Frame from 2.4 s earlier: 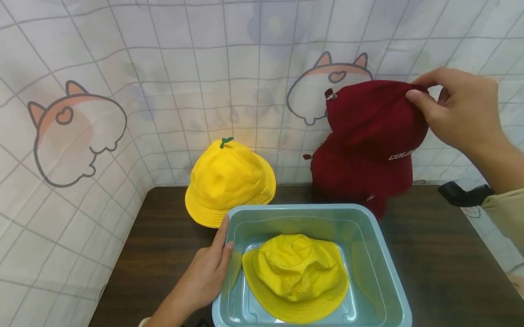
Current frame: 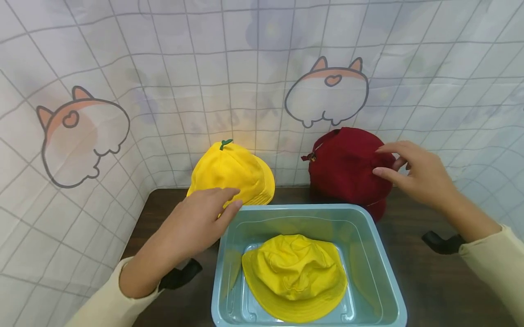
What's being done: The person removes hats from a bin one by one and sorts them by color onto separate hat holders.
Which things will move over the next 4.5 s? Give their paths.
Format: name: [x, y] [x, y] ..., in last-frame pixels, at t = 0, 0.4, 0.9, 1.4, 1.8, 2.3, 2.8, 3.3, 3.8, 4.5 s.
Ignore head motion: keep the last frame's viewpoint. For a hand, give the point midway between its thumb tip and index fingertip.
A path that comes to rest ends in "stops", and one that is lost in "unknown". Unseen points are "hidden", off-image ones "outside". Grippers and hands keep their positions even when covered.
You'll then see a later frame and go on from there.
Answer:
left hand: [243, 199] [279, 152] [314, 141] [319, 152] [311, 154] [309, 155] [312, 146] [251, 171] [229, 212] [236, 226]
right hand: [371, 162] [404, 162] [388, 198] [378, 207] [377, 208] [372, 206] [393, 187] [378, 169] [317, 209] [292, 250]

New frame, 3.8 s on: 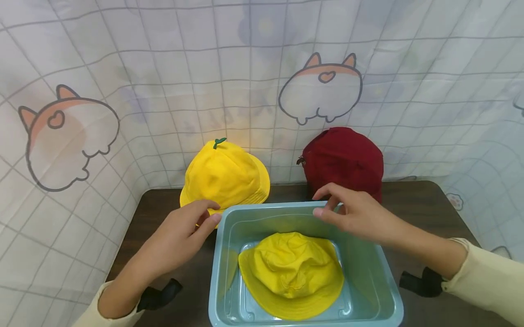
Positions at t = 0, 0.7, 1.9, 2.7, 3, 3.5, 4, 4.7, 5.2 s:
plain yellow bucket hat: [291, 272] [291, 272] [292, 273] [293, 273] [296, 274] [304, 249] [295, 205] [250, 150] [227, 153]
left hand: [223, 213] [231, 226] stops
right hand: [313, 207] [288, 248] [302, 263] [295, 249] [302, 245] [313, 216] [309, 168] [263, 108] [228, 114]

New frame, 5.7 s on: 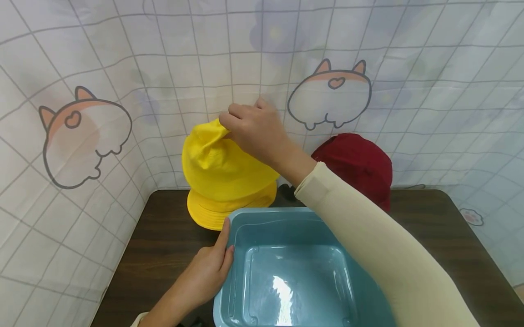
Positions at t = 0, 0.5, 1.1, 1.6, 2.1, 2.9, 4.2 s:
plain yellow bucket hat: [229, 163] [230, 168] [232, 166] [234, 167] [232, 169] [231, 179] [232, 176]
left hand: [235, 229] [235, 230] [210, 205] [186, 172] [191, 174] [192, 187] [207, 152]
right hand: [224, 130] [228, 151] [254, 123] [275, 143] [272, 159] [271, 176] [263, 151]

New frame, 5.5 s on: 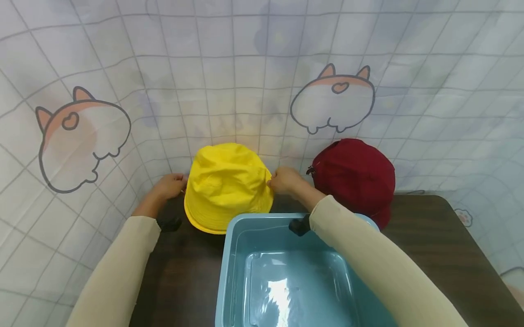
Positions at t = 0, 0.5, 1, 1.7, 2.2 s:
left hand: [190, 187] [199, 161] [196, 170] [196, 174] [191, 194]
right hand: [271, 186] [267, 193] [267, 194] [265, 199] [265, 166]

